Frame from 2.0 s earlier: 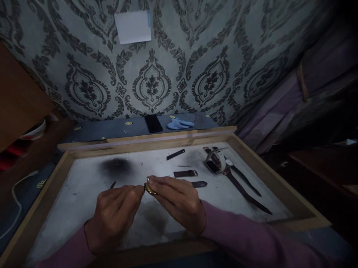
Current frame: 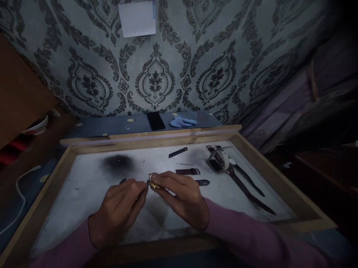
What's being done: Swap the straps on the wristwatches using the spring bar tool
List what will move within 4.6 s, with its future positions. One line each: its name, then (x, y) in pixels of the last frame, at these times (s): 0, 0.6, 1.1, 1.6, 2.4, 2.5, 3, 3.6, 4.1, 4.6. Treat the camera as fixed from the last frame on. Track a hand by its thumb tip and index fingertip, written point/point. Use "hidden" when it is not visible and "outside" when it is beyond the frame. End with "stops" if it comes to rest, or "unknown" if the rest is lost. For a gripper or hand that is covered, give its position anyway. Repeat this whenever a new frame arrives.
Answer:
left hand: (144, 188)/(148, 191) (145, 188)/(148, 193) (146, 189)/(152, 182) (146, 182)/(150, 187) (145, 181)/(149, 186) (144, 180)/(148, 186) (147, 184)/(155, 183) (146, 187)/(150, 194) (145, 191)/(146, 199) (149, 185)/(148, 195)
right hand: (154, 188)/(149, 183) (156, 189)/(148, 184) (157, 187)/(150, 184) (155, 189)/(150, 188) (154, 192)/(149, 184) (154, 191)/(149, 183) (155, 190)/(152, 183) (153, 192)/(150, 186) (151, 197)/(148, 194) (153, 196)/(153, 193)

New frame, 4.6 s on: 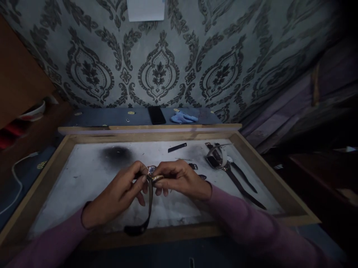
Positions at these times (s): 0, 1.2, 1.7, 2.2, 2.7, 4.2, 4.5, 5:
gold watch with black strap: (153, 179) (155, 176) (154, 175) (158, 180) (156, 178) (154, 172) stops
left hand: (150, 176)/(148, 185) (154, 173)/(153, 180) (153, 168)/(149, 174) (153, 170)/(149, 176) (156, 170)/(147, 178) (150, 164)/(143, 167) (150, 165)/(144, 167) (151, 168)/(144, 171)
right hand: (154, 186)/(153, 184) (154, 174)/(155, 175) (156, 171)/(152, 173) (153, 172)/(154, 175) (152, 173)/(154, 174) (163, 169)/(153, 166) (160, 173)/(150, 167) (159, 168)/(152, 168)

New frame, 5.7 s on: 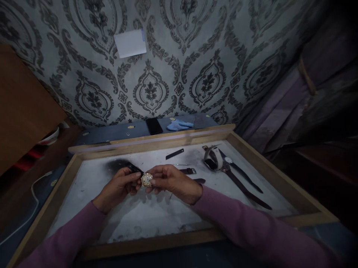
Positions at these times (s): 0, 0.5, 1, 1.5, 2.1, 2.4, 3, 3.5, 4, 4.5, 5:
left hand: (144, 173)/(139, 179) (143, 179)/(143, 179) (143, 180)/(143, 178) (143, 180)/(141, 180) (147, 178)/(145, 181) (148, 178)/(144, 182) (151, 178)/(149, 180) (146, 176)/(149, 172) (148, 180)/(150, 173) (149, 183)/(151, 177) (148, 183)/(151, 178)
right hand: (148, 182)/(145, 178) (147, 177)/(146, 180) (145, 180)/(146, 181) (144, 178)/(146, 181) (144, 177)/(149, 182) (143, 183)/(149, 184) (148, 174)/(151, 174) (149, 170)/(153, 175) (149, 170)/(153, 175) (148, 174)/(154, 178) (149, 174)/(152, 179)

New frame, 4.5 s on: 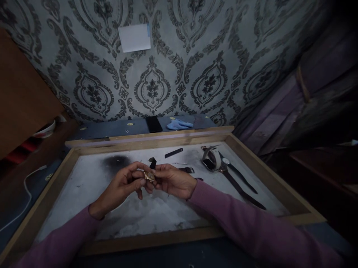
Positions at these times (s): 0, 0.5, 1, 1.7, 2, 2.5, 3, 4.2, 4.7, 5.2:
gold watch with black strap: (149, 176) (150, 178) (148, 175) (146, 177) (144, 183) (137, 177) (140, 181) (129, 164) (131, 157) (127, 163)
left hand: (149, 179)/(152, 174) (149, 180)/(152, 175) (148, 172)/(148, 166) (150, 176)/(150, 177) (151, 176)/(147, 180) (144, 170)/(139, 174) (151, 180)/(144, 178) (138, 161)/(133, 163) (138, 162)/(138, 161) (153, 179)/(154, 178)
right hand: (148, 170)/(154, 175) (150, 171)/(152, 176) (149, 167)/(151, 172) (151, 165)/(154, 173) (146, 171)/(151, 176) (149, 170)/(149, 176) (143, 177)/(149, 179) (181, 214)/(178, 218) (185, 208)/(182, 213) (198, 184)/(195, 184)

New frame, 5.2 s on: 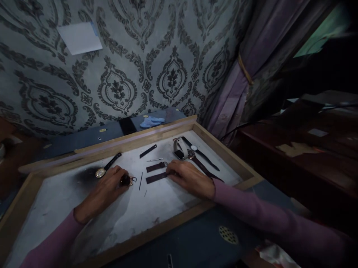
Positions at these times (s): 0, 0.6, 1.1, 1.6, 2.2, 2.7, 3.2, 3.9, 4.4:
thin silver spring bar tool: (154, 160) (154, 160) (154, 160) (152, 161) (150, 162) (152, 167) (150, 170) (156, 176) hidden
right hand: (169, 176)/(167, 177) (160, 178)/(159, 177) (162, 176)/(160, 176) (156, 162)/(155, 162) (146, 158)/(142, 155) (150, 164)/(140, 153) (148, 167)/(141, 162) (158, 176)/(155, 178) (157, 180)/(156, 176)

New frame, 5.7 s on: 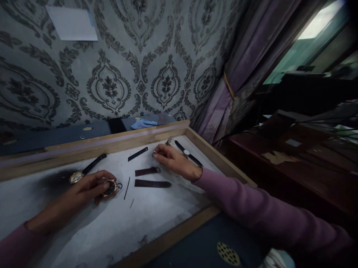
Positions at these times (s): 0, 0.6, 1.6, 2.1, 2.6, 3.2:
long brown leather strap without buckle: (153, 184) (153, 184) (153, 184) (139, 185) (142, 181) (152, 189)
left hand: (115, 183)/(115, 184) (114, 183)/(115, 184) (114, 184)/(115, 184) (116, 186)/(115, 188) (114, 188)/(114, 190) (128, 205)/(126, 214)
right hand: (153, 156)/(155, 158) (153, 174)/(150, 171) (146, 190)/(144, 178) (147, 184)/(147, 183) (149, 179)/(148, 181) (148, 181)/(146, 187)

